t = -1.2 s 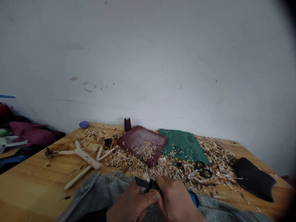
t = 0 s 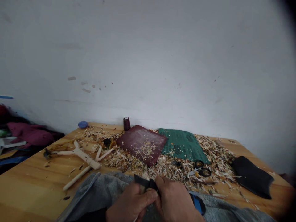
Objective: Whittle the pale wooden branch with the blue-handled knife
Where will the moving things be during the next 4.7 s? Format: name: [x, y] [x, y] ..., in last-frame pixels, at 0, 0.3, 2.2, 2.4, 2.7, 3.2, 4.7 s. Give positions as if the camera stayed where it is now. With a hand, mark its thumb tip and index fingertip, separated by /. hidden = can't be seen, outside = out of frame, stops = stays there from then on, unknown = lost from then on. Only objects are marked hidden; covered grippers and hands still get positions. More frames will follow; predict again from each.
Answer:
right hand: [157, 192]/[156, 190] [159, 192]/[157, 190] [150, 191]/[154, 194] [151, 191]/[154, 194] [154, 192]/[154, 190] [155, 191]/[155, 190] [156, 197]/[154, 195]

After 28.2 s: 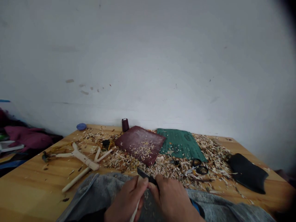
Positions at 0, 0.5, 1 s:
left hand: [149, 180]/[146, 192] [145, 175]/[143, 193] [145, 191]/[143, 190]

